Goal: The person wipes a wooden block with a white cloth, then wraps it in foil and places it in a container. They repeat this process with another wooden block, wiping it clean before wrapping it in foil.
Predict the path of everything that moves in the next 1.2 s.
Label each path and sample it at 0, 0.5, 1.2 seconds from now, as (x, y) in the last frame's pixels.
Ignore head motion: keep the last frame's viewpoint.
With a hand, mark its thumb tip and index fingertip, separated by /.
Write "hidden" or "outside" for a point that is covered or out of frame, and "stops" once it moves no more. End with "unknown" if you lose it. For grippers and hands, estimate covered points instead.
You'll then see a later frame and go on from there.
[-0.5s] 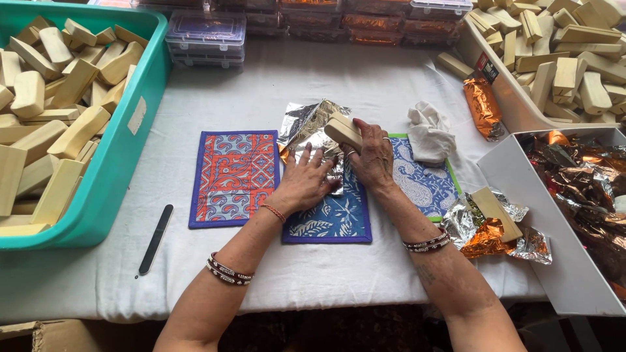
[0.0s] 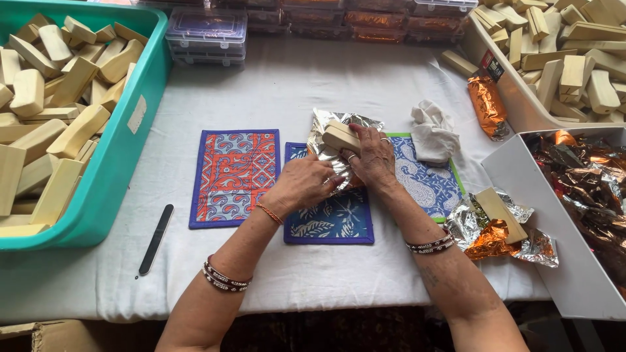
silver and orange foil sheet: (337, 152) (331, 158) (308, 131)
left hand: (344, 189)/(332, 182) (294, 171)/(289, 163) (333, 177)/(322, 144)

